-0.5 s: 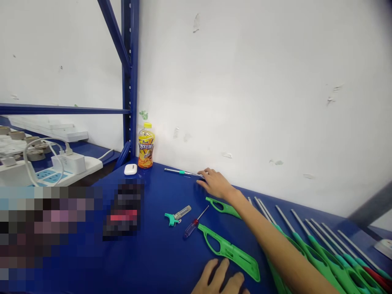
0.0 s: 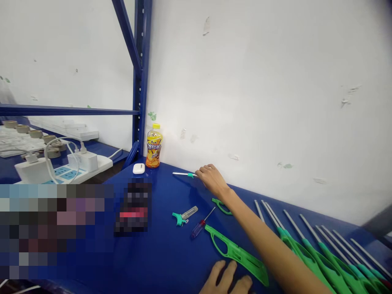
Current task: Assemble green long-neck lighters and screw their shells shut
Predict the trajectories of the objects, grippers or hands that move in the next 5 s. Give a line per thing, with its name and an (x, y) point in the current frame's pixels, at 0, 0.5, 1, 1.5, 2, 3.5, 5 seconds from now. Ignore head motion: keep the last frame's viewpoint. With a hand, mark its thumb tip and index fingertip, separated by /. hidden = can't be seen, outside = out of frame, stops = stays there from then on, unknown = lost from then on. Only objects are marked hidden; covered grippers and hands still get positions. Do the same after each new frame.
green lighter shell half (inner side up): (238, 254) (238, 254) (238, 254) (233, 250) (244, 274) (255, 283) (242, 278)
metal lighter neck with teal collar and wires: (190, 175) (215, 201) (218, 237) (201, 227) (212, 247) (226, 251) (206, 249)
right hand: (194, 181)/(193, 173) (235, 204)/(227, 203) (235, 233)/(225, 234) (240, 254)/(233, 251) (257, 285)/(247, 284) (280, 284)/(265, 264) (266, 293)/(247, 276)

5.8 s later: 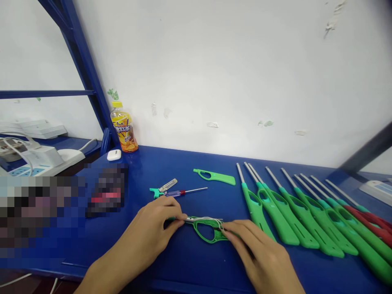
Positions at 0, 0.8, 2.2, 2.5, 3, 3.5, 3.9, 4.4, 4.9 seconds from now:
green lighter shell half (inner side up): (216, 231) (218, 231) (220, 233) (224, 231) (226, 243) (227, 244) (226, 245) (220, 240) (221, 241)
metal lighter neck with teal collar and wires: (185, 219) (187, 217) (155, 228) stops
teal plastic trigger: (156, 193) (156, 193) (198, 220) (215, 236) (215, 231) (216, 235) (216, 239) (214, 235) (213, 235)
left hand: (181, 219)/(187, 226) (185, 215)/(193, 223) (185, 214)/(195, 214) (202, 229)/(213, 232) (204, 227)/(215, 229) (205, 228)/(215, 231) (207, 228)/(213, 236) (199, 226)/(216, 229) (198, 226)/(212, 231)
right hand: (231, 235)/(220, 229) (231, 235)/(222, 229) (226, 232)/(229, 236) (227, 232)/(230, 238) (232, 232)/(232, 240) (232, 233)/(232, 240) (227, 237)/(228, 234) (226, 238)/(226, 237) (227, 236)/(224, 238)

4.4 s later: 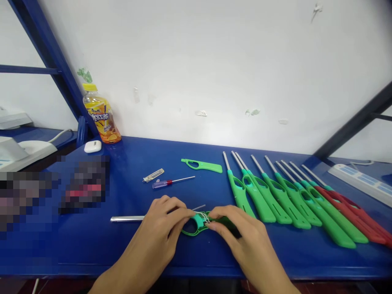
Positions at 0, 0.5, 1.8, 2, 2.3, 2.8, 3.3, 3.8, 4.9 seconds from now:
metal lighter neck with teal collar and wires: (134, 218) (134, 218) (134, 218) (134, 218) (134, 218) (134, 218) (150, 222) stops
left hand: (184, 214)/(200, 215) (183, 214)/(197, 217) (193, 223)/(193, 225) (191, 222)/(193, 226) (191, 223)/(192, 228) (190, 223)/(194, 229) (147, 219)/(159, 212) (152, 221)/(156, 231) (156, 219)/(161, 229)
right hand: (211, 223)/(210, 221) (211, 220)/(208, 223) (212, 225)/(204, 226) (211, 224)/(208, 228) (213, 225)/(206, 229) (209, 229)/(204, 235) (201, 237)/(206, 236) stops

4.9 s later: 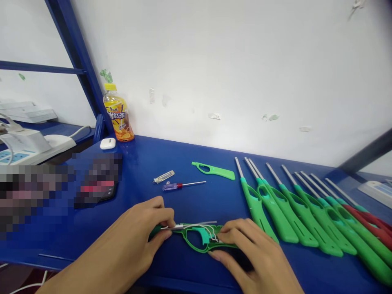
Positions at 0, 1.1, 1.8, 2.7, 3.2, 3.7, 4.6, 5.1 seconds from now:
metal lighter neck with teal collar and wires: (164, 229) (176, 223) (175, 224) (178, 226) (175, 225) (174, 224) (160, 226) (160, 225)
left hand: (166, 223)/(171, 235) (165, 219)/(173, 229) (168, 222)/(173, 234) (156, 225)/(175, 233) (168, 220)/(171, 233) (167, 219)/(170, 234) (155, 222)/(164, 224) (163, 190)/(168, 192)
right hand: (216, 247)/(219, 245) (218, 246)/(218, 244) (219, 243)/(220, 246) (220, 244)/(219, 246) (222, 241)/(219, 246) (223, 241)/(219, 246) (223, 242)/(219, 247) (228, 239)/(226, 239)

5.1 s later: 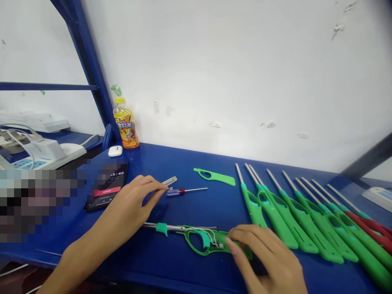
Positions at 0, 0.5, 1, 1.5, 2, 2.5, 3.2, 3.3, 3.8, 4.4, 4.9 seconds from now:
clear lighter fuel tank: (170, 181) (166, 182) (163, 181) (194, 171) (194, 173) (194, 169) (193, 201) (191, 203) (181, 210) (176, 215) (233, 195)
left hand: (166, 194)/(170, 196) (156, 185)/(163, 182) (158, 191)/(170, 187) (158, 188)/(167, 189) (163, 198)/(164, 199) (162, 189)/(162, 195) (172, 193)/(174, 196) (174, 194)/(176, 199) (173, 192)/(176, 202) (171, 195)/(173, 206) (196, 224)/(205, 229)
right hand: (227, 241)/(225, 241) (201, 175)/(196, 175) (169, 183)/(169, 176) (196, 176)/(197, 171) (196, 177)/(197, 172) (197, 172)/(195, 168) (196, 209)/(191, 206) (193, 209)/(189, 207) (184, 222)/(177, 216) (180, 225)/(171, 214) (230, 201)/(224, 196)

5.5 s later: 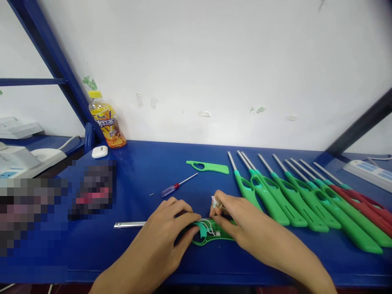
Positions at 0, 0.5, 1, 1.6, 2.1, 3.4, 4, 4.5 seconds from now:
clear lighter fuel tank: (219, 205) (221, 206) (224, 206) (220, 206) (220, 214) (216, 216) (214, 215) (214, 214)
left hand: (195, 223)/(208, 221) (194, 223)/(209, 226) (193, 224)/(207, 231) (192, 223)/(204, 223) (191, 223)/(205, 222) (199, 218)/(211, 219) (197, 216)/(210, 213) (197, 216)/(210, 213)
right hand: (217, 214)/(219, 220) (220, 220)/(221, 223) (217, 217)/(221, 222) (211, 215)/(220, 221) (203, 214)/(215, 228) (211, 217)/(216, 233) (220, 213)/(204, 218) (219, 213)/(208, 224)

